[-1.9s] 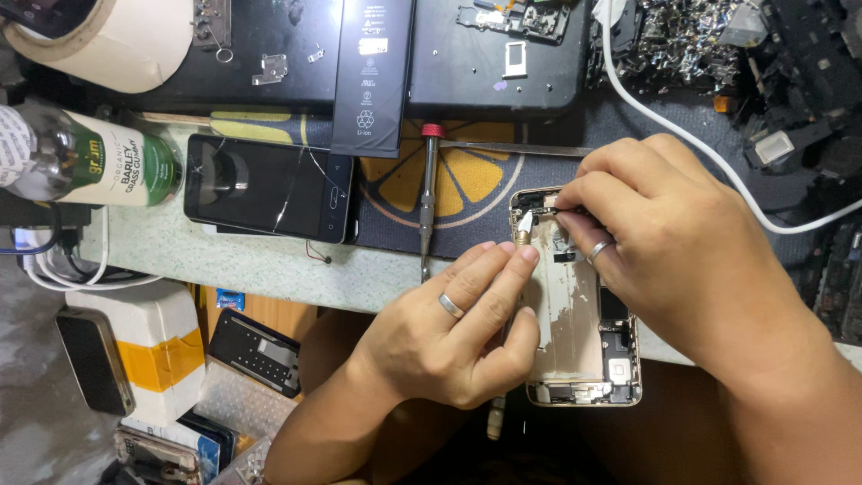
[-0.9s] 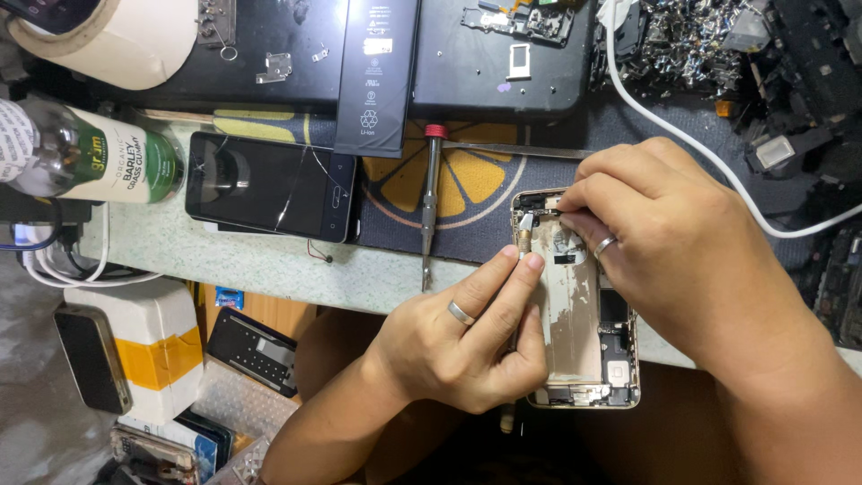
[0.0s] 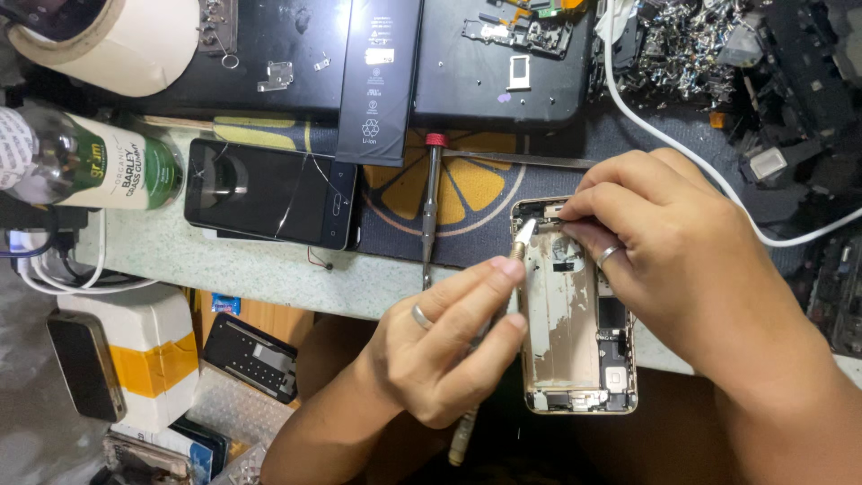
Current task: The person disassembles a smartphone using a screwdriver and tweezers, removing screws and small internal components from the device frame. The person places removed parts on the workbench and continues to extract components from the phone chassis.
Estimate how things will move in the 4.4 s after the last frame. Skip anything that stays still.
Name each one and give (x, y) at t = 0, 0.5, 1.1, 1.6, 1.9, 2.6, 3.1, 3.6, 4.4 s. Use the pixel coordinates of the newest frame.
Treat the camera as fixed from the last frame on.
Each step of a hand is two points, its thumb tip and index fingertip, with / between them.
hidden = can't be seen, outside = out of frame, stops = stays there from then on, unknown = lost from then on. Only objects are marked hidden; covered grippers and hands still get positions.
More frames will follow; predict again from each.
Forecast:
metal craft knife: (492, 342) (477, 334) (482, 322) (516, 332) (520, 331) (519, 341) stops
left hand: (505, 332)/(506, 310) (497, 307)/(487, 300) (510, 283)/(498, 280) (532, 307)/(529, 286) (532, 297)/(527, 299) (537, 315)/(529, 304) (524, 315)/(522, 292) (525, 315)/(523, 293) (531, 305)/(525, 303)

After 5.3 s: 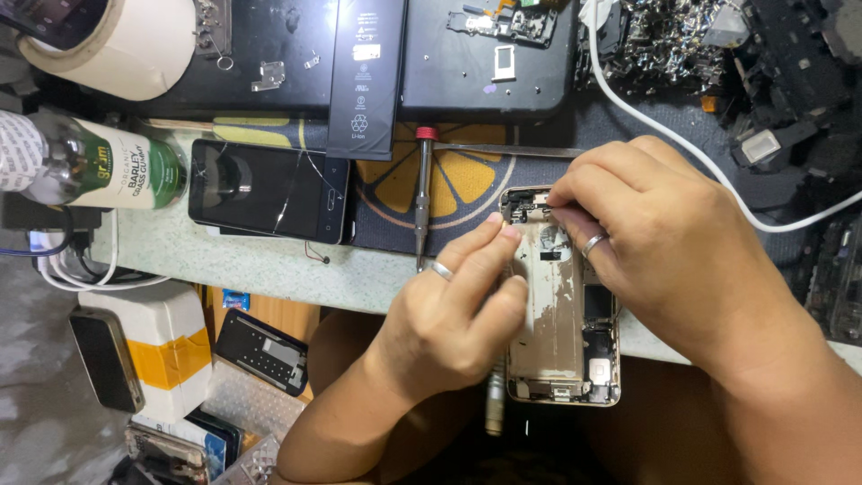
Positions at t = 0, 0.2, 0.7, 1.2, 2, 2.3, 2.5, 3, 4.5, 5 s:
gold open phone chassis: (560, 296) (561, 296) (560, 297) (560, 299) (591, 298) (592, 299) (592, 300) (592, 300) (595, 292) (597, 293)
metal craft knife: (502, 326) (491, 322) (480, 314) (475, 315) (479, 335) (482, 340) (476, 339) (480, 342) (489, 340) (483, 300)
left hand: (517, 301)/(511, 275) (508, 292)/(508, 270) (508, 284)/(498, 264) (496, 284)/(495, 263) (492, 308)/(486, 302) (498, 295)/(491, 293) (496, 296)/(489, 288) (497, 304)/(491, 301) (498, 296)/(501, 271) (485, 270)/(499, 251)
right hand: (565, 218)/(567, 198) (564, 223)/(570, 203) (564, 225)/(570, 202) (563, 223)/(569, 204) (578, 233)/(556, 212) (579, 235)/(554, 213) (578, 237)/(552, 215) (578, 233)/(555, 215) (588, 229)/(555, 207) (586, 235)/(550, 204)

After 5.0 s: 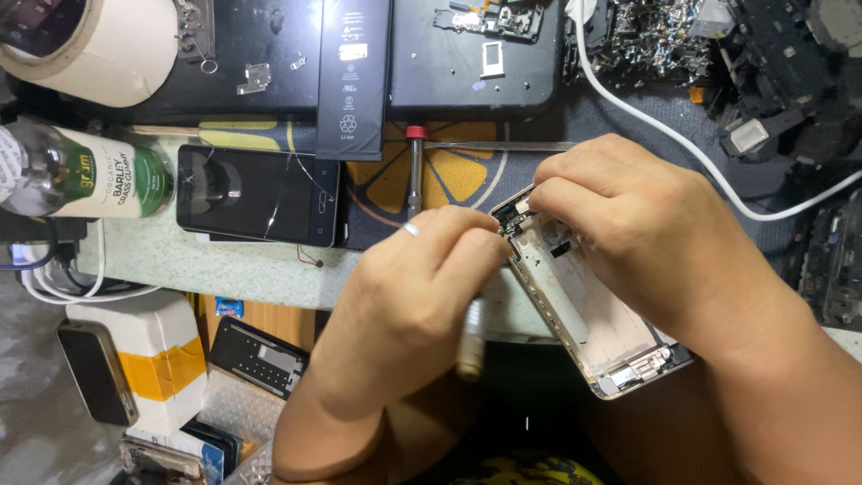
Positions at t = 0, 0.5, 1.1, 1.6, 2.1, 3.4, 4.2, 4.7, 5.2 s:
metal craft knife: (478, 299) (432, 293) (451, 284) (454, 333) (463, 334) (438, 317) hidden hidden hidden
left hand: (480, 269)/(493, 248) (453, 279)/(472, 256) (460, 262)/(477, 247) (484, 299)/(463, 316) (488, 332)/(473, 325) (466, 290)/(453, 279) (496, 249)/(489, 237) (507, 250)/(494, 242) (510, 247)/(500, 239)
right hand: (580, 230)/(543, 199) (577, 225)/(541, 208) (580, 224)/(541, 210) (574, 226)/(541, 208) (578, 228)/(515, 204) (564, 217)/(536, 212) (562, 232)/(536, 221) (571, 224)/(536, 210) (576, 221)/(539, 206)

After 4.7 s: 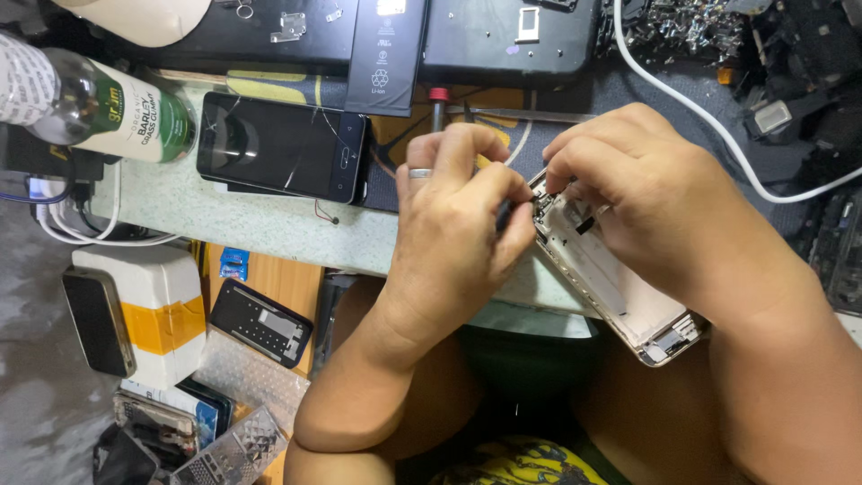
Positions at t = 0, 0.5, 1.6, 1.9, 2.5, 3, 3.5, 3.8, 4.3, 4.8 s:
gold open phone chassis: (616, 263) (619, 262) (621, 268) (617, 266) (583, 252) (587, 258) (592, 260) (591, 259) (586, 253) (594, 254)
long black logic board: hidden hidden (633, 240) (609, 229) (613, 225) (613, 229) (617, 231) (616, 229) (614, 223) (616, 231)
left hand: (527, 211)/(517, 201) (531, 208)/(523, 198) (518, 190)/(516, 182) (558, 274)/(546, 245) (503, 245)/(524, 197) (531, 187)/(521, 159) (550, 185)/(542, 174) (547, 182)/(541, 175) (520, 250)/(522, 219) (520, 277)/(535, 223)
right hand: (592, 190)/(561, 171) (597, 187)/(564, 167) (599, 171)/(592, 149) (594, 167)/(593, 139) (605, 166)/(605, 134) (602, 167)/(597, 140) (605, 167)/(599, 143) (605, 165)/(599, 141) (604, 166)/(587, 138) (566, 183)/(574, 157)

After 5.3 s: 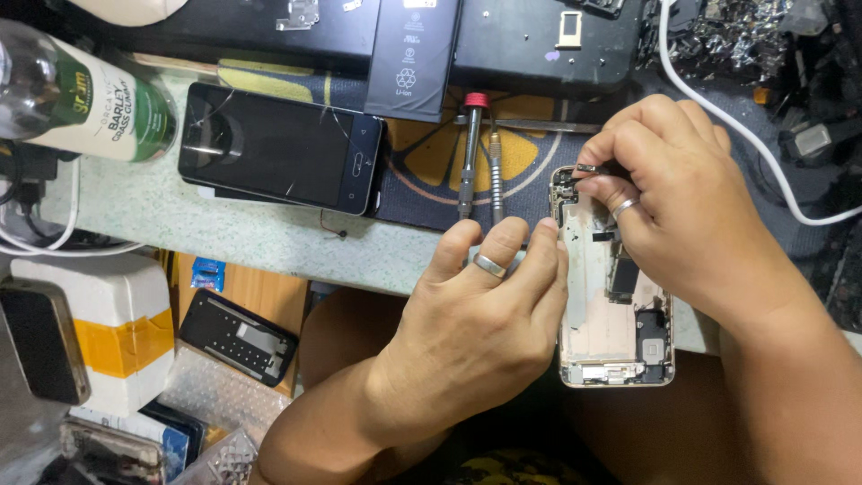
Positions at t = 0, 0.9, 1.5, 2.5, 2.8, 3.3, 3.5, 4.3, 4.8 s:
gold open phone chassis: (613, 276) (613, 278) (604, 284) (596, 288) (597, 290) (597, 287) stops
left hand: (545, 297)/(551, 238) (545, 301)/(553, 242) (560, 281)/(554, 234) (558, 286)/(551, 265) (560, 285)/(547, 269) (563, 281)/(546, 268) (563, 281)/(546, 268) (563, 281)/(551, 262) (568, 285)/(554, 251)
right hand: (588, 183)/(593, 170) (592, 177)/(595, 154) (611, 175)/(604, 153) (615, 180)/(613, 159) (615, 185)/(608, 163) (622, 195)/(605, 177) (617, 193)/(608, 173) (633, 185)/(626, 160) (633, 211)/(646, 189)

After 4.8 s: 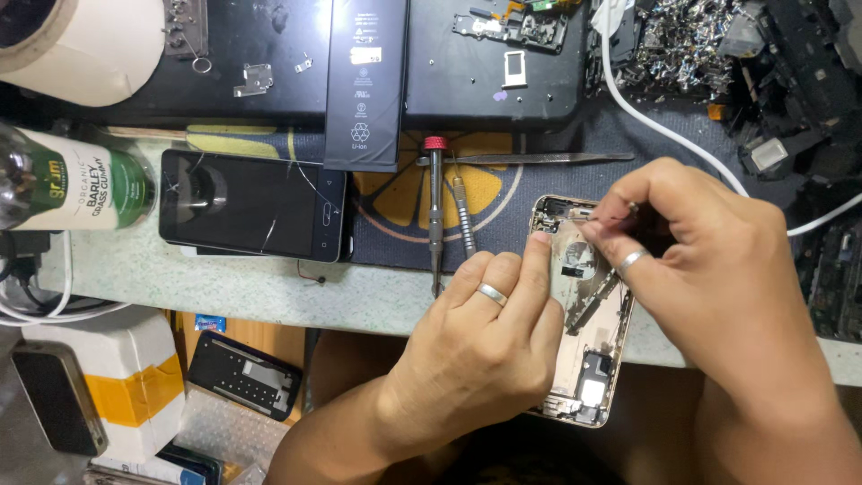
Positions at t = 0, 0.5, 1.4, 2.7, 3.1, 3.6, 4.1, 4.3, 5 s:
gold open phone chassis: (575, 311) (580, 312) (616, 317) (624, 317) (615, 316) (621, 321) (619, 320) (622, 323) (628, 324)
long black logic board: (606, 286) (610, 283) (625, 290) (635, 298) (631, 293) (641, 293) (631, 299) (629, 307) (668, 297)
tiny black component: hidden hidden hidden (566, 226) (537, 223) hidden hidden hidden hidden
thin dark metal strip: hidden hidden hidden hidden (594, 213) (628, 203) (621, 211) (606, 214) (544, 228)
left hand: (545, 316)/(530, 283) (543, 319)/(534, 277) (559, 334)/(562, 293) (544, 244)/(556, 232) (523, 237)/(518, 224) (487, 240)/(505, 218) (581, 250)/(587, 216) (599, 247)/(601, 223) (532, 246)/(523, 248)
right hand: (607, 236)/(616, 214) (601, 221)/(613, 211) (597, 232)/(597, 210) (608, 224)/(623, 210) (606, 217)/(618, 201) (625, 211)/(640, 180) (625, 209)/(648, 190) (624, 222)/(653, 188) (650, 195)/(653, 189)

